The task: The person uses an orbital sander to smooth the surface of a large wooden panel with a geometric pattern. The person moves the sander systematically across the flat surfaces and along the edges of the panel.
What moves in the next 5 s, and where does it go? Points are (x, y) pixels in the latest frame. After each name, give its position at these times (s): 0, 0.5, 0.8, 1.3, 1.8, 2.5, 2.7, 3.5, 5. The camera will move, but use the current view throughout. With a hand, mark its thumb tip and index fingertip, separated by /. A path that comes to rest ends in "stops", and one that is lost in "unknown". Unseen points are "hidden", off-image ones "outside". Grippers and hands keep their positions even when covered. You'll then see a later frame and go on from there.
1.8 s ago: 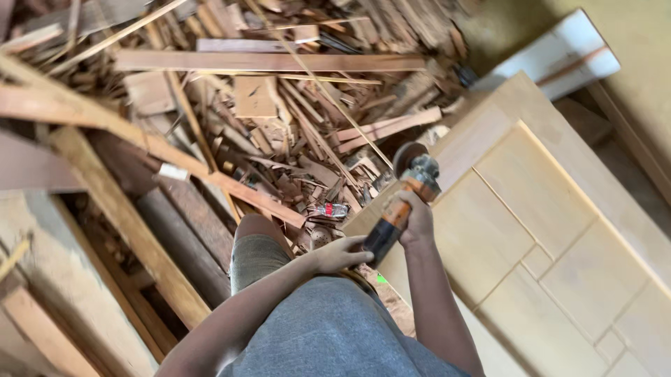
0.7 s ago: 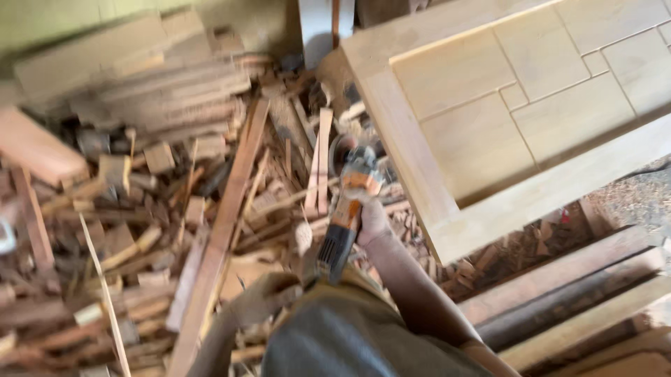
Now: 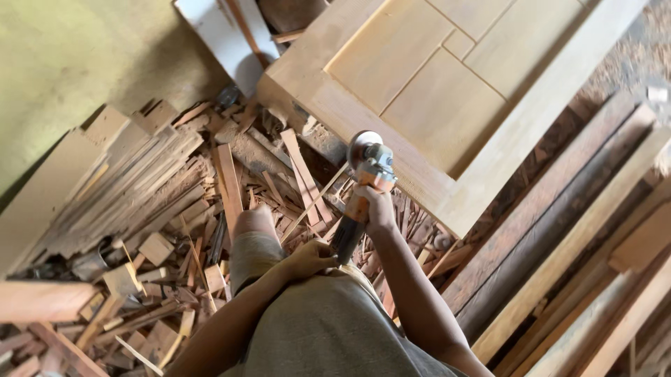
orange and black disc sander: (366, 194) (338, 158) (296, 124) (336, 147) (428, 225) (389, 166) (368, 144) (294, 93) (293, 97)
left hand: (338, 263)/(338, 266) (317, 170)/(330, 189) (278, 125)/(295, 144) (321, 140)/(331, 164) (413, 217)/(411, 245) (373, 164)/(372, 195) (353, 141)/(357, 172) (276, 95)/(293, 121) (275, 97)/(291, 121)
right hand: (359, 189)/(359, 181) (325, 154)/(328, 156) (283, 122)/(289, 128) (327, 140)/(333, 147) (419, 218)/(422, 219) (379, 158)/(379, 163) (356, 138)/(357, 143) (281, 90)/(289, 96) (280, 94)/(287, 104)

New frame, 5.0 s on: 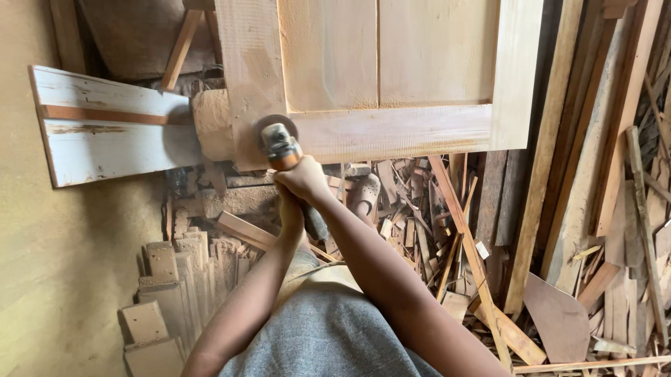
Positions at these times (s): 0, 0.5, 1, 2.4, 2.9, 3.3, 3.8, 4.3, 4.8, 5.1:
orange and black disc sander: (287, 164) (344, 157) (350, 150) (460, 137) (352, 138) (307, 149) (369, 151) (332, 151) (424, 149) (489, 149)
left hand: (272, 181)/(303, 184) (324, 166)/(352, 178) (334, 169)/(361, 169) (445, 147)/(456, 170) (335, 152)/(364, 159) (296, 169)/(325, 169) (361, 159)/(381, 173) (315, 161)/(338, 165) (411, 165)/(422, 172) (468, 159)/(470, 171)
right hand: (280, 180)/(290, 176) (333, 164)/(336, 163) (345, 163)/(351, 158) (449, 139)/(449, 140) (341, 148)/(345, 145) (303, 164)/(310, 160) (350, 159)/(352, 155) (318, 158)/(324, 155) (415, 156)/(419, 152) (479, 153)/(479, 147)

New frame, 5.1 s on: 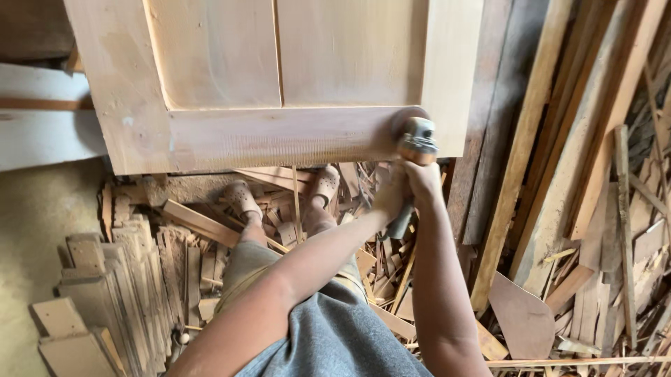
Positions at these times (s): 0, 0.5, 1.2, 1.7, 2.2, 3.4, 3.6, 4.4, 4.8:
orange and black disc sander: (416, 160) (392, 181) (285, 181) (220, 184) (210, 196) (283, 191) (262, 186) (198, 189) (278, 176)
left hand: (394, 169)/(402, 181) (373, 191)/(382, 216) (269, 197)/(296, 203) (207, 197)/(247, 205) (203, 215)/(237, 210) (260, 206)/(290, 219) (240, 196)/(271, 220) (190, 207)/(230, 203) (255, 188)/(286, 210)
right hand: (401, 165)/(404, 158) (379, 186)/(380, 181) (260, 190)/(268, 185) (194, 196)/(204, 188) (191, 217)/(202, 207) (262, 201)/(269, 197) (243, 193)/(251, 191) (187, 210)/(201, 201) (264, 184)/(269, 182)

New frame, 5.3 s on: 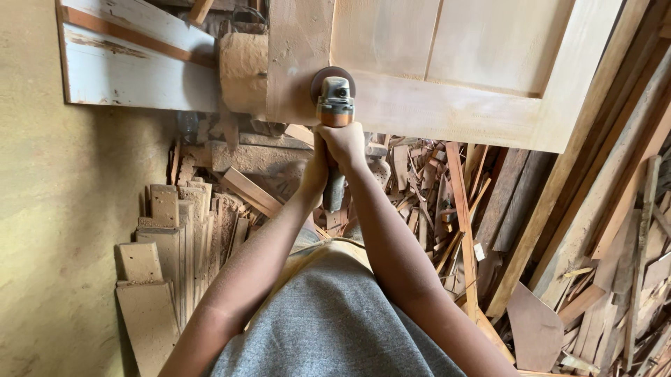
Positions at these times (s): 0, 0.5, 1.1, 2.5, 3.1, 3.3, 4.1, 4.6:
orange and black disc sander: (335, 124) (340, 135) (349, 127) (402, 153) (332, 125) (385, 135) (417, 135) (378, 144)
left hand: (317, 134)/(344, 152) (320, 152)/(344, 153) (328, 140)/(354, 161) (385, 160)/(400, 187) (330, 139)/(354, 142) (375, 146)/(394, 152) (396, 144)/(411, 160) (360, 162)/(386, 166)
right hand: (318, 130)/(325, 131) (329, 152)/(336, 147) (331, 135)/(339, 134) (387, 159)/(391, 152) (328, 143)/(336, 137) (375, 145)/(383, 141) (402, 141)/(405, 139) (376, 161)/(382, 157)

